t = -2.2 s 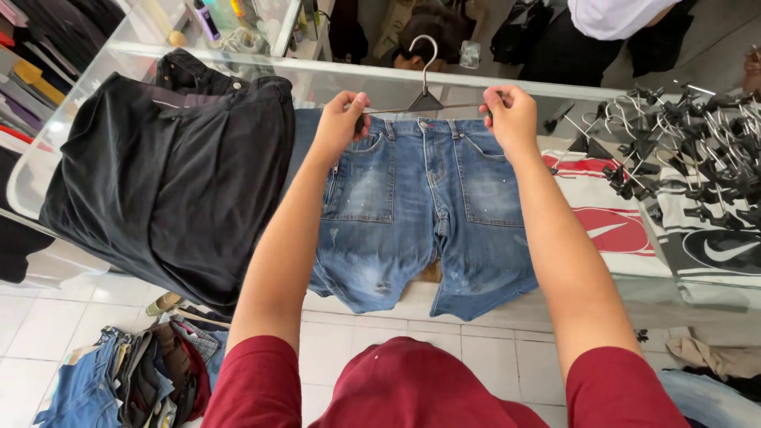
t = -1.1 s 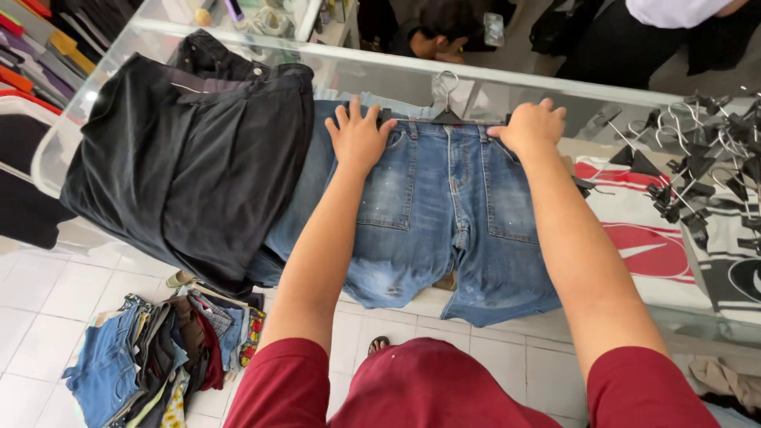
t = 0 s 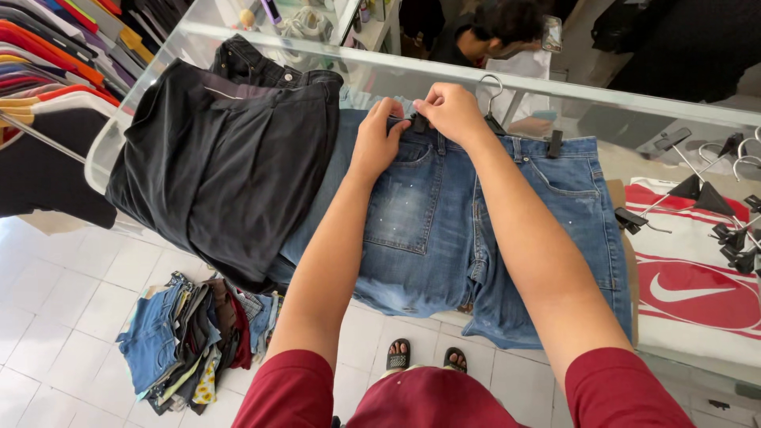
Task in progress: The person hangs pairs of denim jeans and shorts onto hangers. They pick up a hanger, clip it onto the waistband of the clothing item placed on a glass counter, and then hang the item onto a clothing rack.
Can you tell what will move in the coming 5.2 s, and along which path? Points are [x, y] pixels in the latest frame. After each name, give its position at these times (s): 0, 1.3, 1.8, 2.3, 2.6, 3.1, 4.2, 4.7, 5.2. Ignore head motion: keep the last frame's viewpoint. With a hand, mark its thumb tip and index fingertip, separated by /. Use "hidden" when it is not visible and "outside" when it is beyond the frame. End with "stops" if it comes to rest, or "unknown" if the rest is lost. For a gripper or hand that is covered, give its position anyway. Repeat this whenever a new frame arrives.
left hand: [412, 122]/[400, 115] [407, 124]/[404, 119] [405, 119]/[398, 106] [417, 136]/[427, 113] [500, 135]/[510, 115] [557, 140]/[545, 130] [568, 113]/[550, 122] [571, 115]/[561, 117] [564, 130]/[562, 114]
right hand: [415, 105]/[423, 111] [413, 100]/[422, 103] [417, 111]/[423, 96] [543, 140]/[548, 128] [545, 139]/[556, 135] [553, 148]/[558, 144] [562, 140]/[563, 134] [564, 139]/[569, 130] [565, 141]/[575, 127]

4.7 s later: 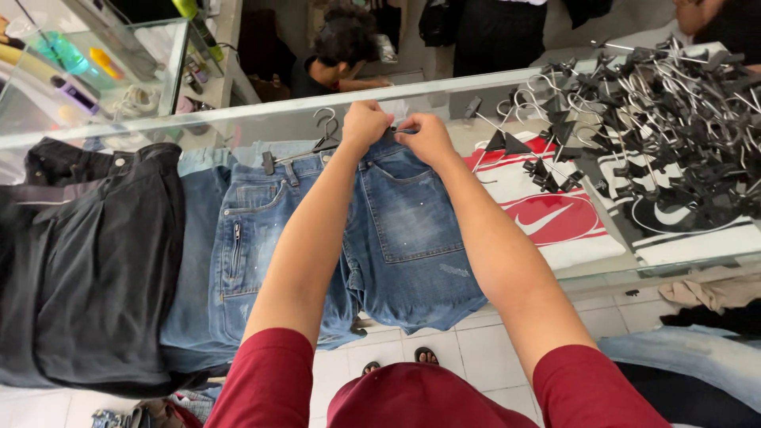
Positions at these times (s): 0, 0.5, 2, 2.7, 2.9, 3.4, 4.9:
blue denim jeans with patch pockets: [359, 233] [358, 234] [373, 235] [382, 279] [385, 295] [376, 405] outside
black clip hanger with metal hook: [327, 141] [326, 142] [329, 144] [293, 214] [277, 243] [257, 411] outside
left hand: [391, 116]/[385, 119] [391, 129]/[385, 116] [301, 165]/[294, 159] [275, 257]/[268, 253] [265, 289]/[256, 297] outside outside
right hand: [395, 137]/[397, 128] [396, 138]/[396, 125] [330, 150]/[344, 142] [291, 212]/[302, 199] [276, 240]/[285, 225] [243, 412]/[253, 389] outside

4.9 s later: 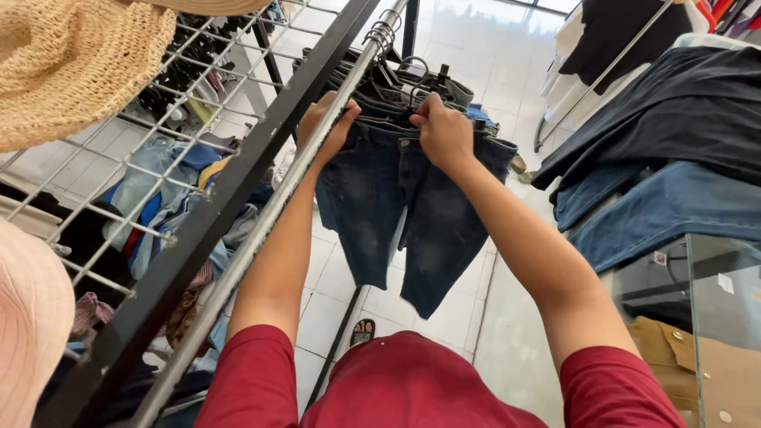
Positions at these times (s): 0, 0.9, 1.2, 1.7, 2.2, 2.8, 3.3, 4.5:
blue denim jeans with patch pockets: [407, 202] [375, 164] [385, 141] [385, 141] hidden hidden hidden hidden
black clip hanger with metal hook: [386, 117] [359, 88] hidden hidden hidden hidden hidden hidden
black trousers with purple inner waistband: [672, 109] [672, 109] [672, 109] [672, 109] [672, 109] [672, 109] [672, 109] [695, 292]
left hand: [362, 110]/[355, 107] [315, 92]/[314, 105] [459, 150]/[451, 142] [711, 184]/[723, 177] outside outside outside outside
right hand: [408, 115]/[424, 113] [365, 93]/[370, 91] [443, 84]/[443, 82] outside outside outside outside outside

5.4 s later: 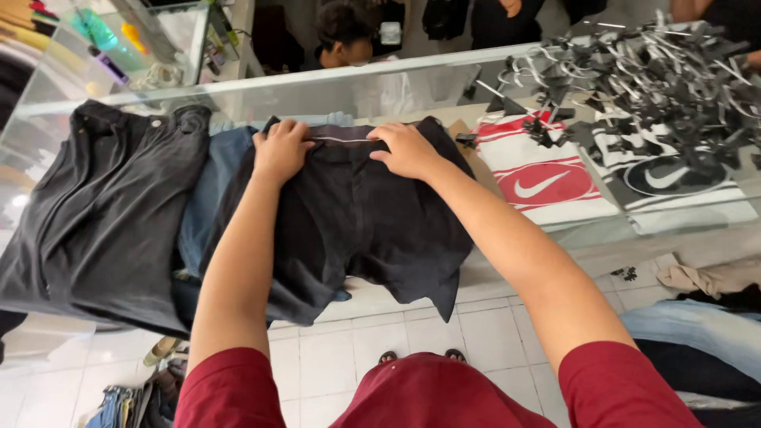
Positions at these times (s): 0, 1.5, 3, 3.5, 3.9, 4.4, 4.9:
black trousers with purple inner waistband: [351, 214] [344, 208] [425, 241] [414, 217] [403, 216] [420, 193] [420, 193]
left hand: [312, 144]/[304, 135] [311, 123]/[288, 130] [358, 180]/[327, 189] [363, 146]/[333, 150] [371, 137]/[344, 123] [552, 138]/[562, 98] [719, 108]/[740, 66]
right hand: [371, 154]/[369, 139] [399, 119]/[406, 123] [449, 162]/[454, 151] [462, 139]/[472, 133] [467, 132]/[480, 129] [637, 103]/[644, 102] [749, 77]/[738, 82]

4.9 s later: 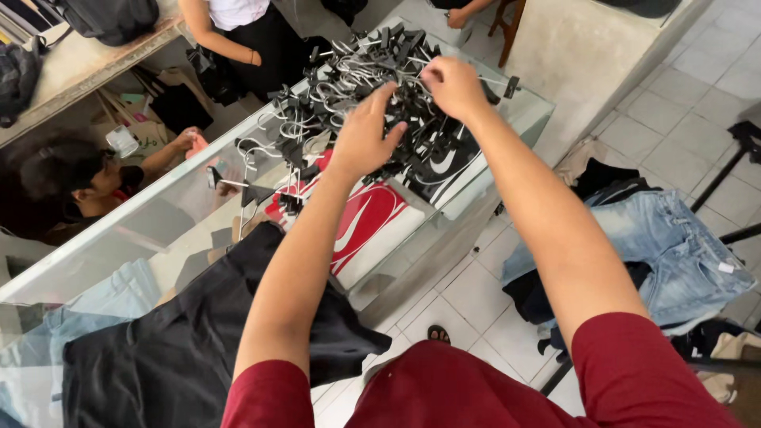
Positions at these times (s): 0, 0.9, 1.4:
left hand: [404, 124]/[395, 84] [409, 120]/[404, 126] [408, 123]/[404, 125]
right hand: [424, 75]/[420, 82] [403, 76]/[408, 77] [402, 79]/[403, 83]

